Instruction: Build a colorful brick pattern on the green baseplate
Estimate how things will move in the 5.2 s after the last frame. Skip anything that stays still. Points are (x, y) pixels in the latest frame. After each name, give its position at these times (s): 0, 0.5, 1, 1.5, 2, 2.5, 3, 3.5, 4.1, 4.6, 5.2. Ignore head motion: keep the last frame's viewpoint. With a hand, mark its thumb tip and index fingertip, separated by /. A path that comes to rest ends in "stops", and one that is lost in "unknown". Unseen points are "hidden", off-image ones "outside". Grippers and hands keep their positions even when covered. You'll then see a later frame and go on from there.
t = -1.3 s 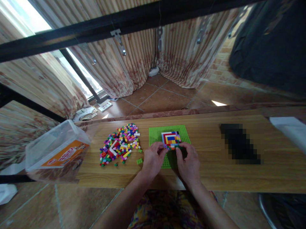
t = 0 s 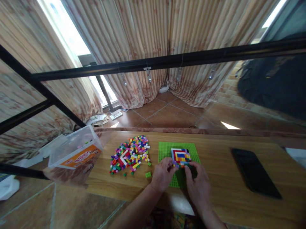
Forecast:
green baseplate with colorful brick structure: (179, 164) (179, 164) (179, 164) (179, 164) (179, 164) (179, 164) (181, 165) (190, 165) (176, 166) stops
small lime green brick: (149, 164) (149, 164) (149, 164) (149, 164) (149, 164) (149, 164) (149, 164) (149, 164) (161, 159) (170, 154) (171, 156)
left hand: (176, 168)/(175, 164) (176, 168)/(174, 164) (176, 169)/(174, 164) (176, 168)/(174, 162) (171, 169)/(175, 161) (172, 169)/(175, 161) (175, 170)/(175, 159) (150, 167)/(150, 165) (147, 164)/(151, 164) (167, 154)/(173, 153) (171, 154)/(175, 155)
right hand: (187, 167)/(189, 164) (187, 167)/(188, 165) (187, 167)/(189, 165) (186, 170)/(186, 164) (178, 172)/(174, 166) (180, 173)/(175, 166) (183, 167)/(178, 150) (186, 165)/(196, 155) (180, 174)/(186, 163) (204, 168)/(204, 165) (203, 170)/(201, 166)

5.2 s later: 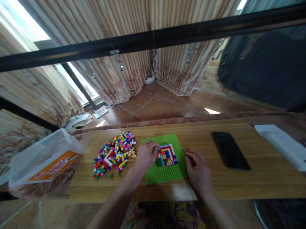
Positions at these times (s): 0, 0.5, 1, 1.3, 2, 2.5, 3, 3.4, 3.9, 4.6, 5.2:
long white brick: (109, 155) (109, 155) (109, 155) (109, 155) (109, 155) (109, 155) (121, 153) (132, 151) (149, 148) (162, 145) (161, 147)
left hand: (157, 147)/(161, 148) (157, 147)/(160, 146) (157, 148)/(160, 146) (157, 148)/(160, 146) (159, 149)/(162, 145) (149, 150)/(152, 145) (108, 158)/(112, 155) (111, 152)/(112, 151) (153, 152)/(148, 151) (161, 146)/(166, 148) (161, 148)/(164, 143)

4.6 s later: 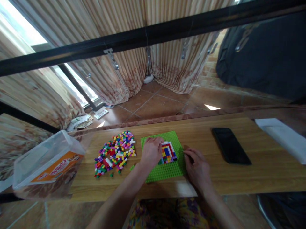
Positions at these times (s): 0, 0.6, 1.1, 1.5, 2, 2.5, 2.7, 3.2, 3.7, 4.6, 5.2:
short white brick: (133, 142) (133, 142) (133, 142) (133, 142) (133, 142) (133, 142) (133, 142) (141, 143) (151, 144) (173, 139) (171, 140)
left hand: (160, 144)/(165, 146) (160, 146)/(163, 141) (160, 146)/(163, 142) (157, 145)/(159, 141) (158, 144)/(161, 142) (158, 146)/(159, 140) (149, 146)/(151, 140) (133, 142)/(135, 142) (151, 146)/(152, 147) (172, 139)/(178, 137) (167, 141)/(177, 138)
right hand: (186, 155)/(183, 153) (186, 156)/(184, 153) (165, 140)/(164, 143) (165, 142)/(164, 144) (165, 142)/(164, 144) (167, 142)/(164, 145) (167, 142)/(164, 145) (171, 136)/(168, 138) (179, 135)/(174, 137) (177, 138)/(174, 137) (173, 142)/(172, 137)

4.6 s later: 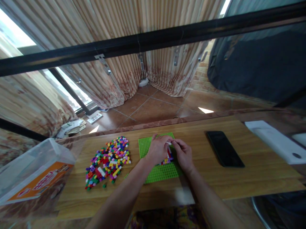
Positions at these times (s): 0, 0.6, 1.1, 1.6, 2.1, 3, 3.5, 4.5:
lime green square brick: (127, 178) (127, 178) (127, 178) (127, 178) (127, 178) (130, 180) (170, 157) (165, 149)
left hand: (167, 144)/(173, 142) (163, 147)/(173, 143) (156, 148)/(162, 139) (159, 149)/(164, 141) (146, 164)/(148, 153) (99, 174)/(91, 169) (106, 170)/(100, 164) (106, 169)/(101, 164)
right hand: (173, 143)/(170, 142) (168, 147)/(168, 141) (168, 145)/(165, 144) (167, 145)/(164, 145) (167, 146)/(165, 145) (132, 182)/(129, 181) (171, 161)/(172, 156) (165, 150)/(169, 147)

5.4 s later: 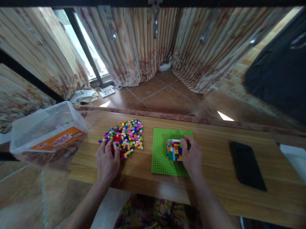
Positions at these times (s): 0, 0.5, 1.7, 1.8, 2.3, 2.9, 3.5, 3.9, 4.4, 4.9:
long yellow brick: (128, 153) (128, 153) (128, 153) (128, 153) (131, 154) (135, 152) (196, 148) (190, 143) stops
right hand: (183, 140)/(184, 137) (206, 154)/(201, 148) (142, 187)/(139, 179) (136, 165)/(132, 166) (130, 157)/(130, 155) (134, 154)/(134, 154) (198, 152)/(196, 147) (193, 147)/(189, 142) (191, 150)/(186, 144) (190, 146)/(187, 144)

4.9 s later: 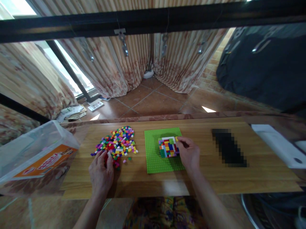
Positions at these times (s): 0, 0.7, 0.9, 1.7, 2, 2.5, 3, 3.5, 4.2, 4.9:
long white brick: hidden hidden hidden (111, 161) (113, 163) (125, 160) (139, 155) (167, 146) (169, 144) (171, 144)
left hand: (110, 156)/(109, 152) (110, 156)/(108, 152) (111, 157)/(108, 152) (106, 162)/(107, 153) (107, 171)/(108, 158) (116, 165)/(117, 157) (141, 158)/(141, 152) (169, 148)/(168, 148) (172, 148)/(170, 146) (175, 150)/(170, 143)
right hand: (178, 141)/(176, 140) (179, 134)/(177, 134) (176, 134)/(173, 137) (182, 135)/(175, 136) (182, 138)/(177, 139) (182, 139)/(177, 140) (182, 138)/(176, 138) (183, 138)/(176, 140) (182, 139)/(176, 140) (181, 139)/(176, 140)

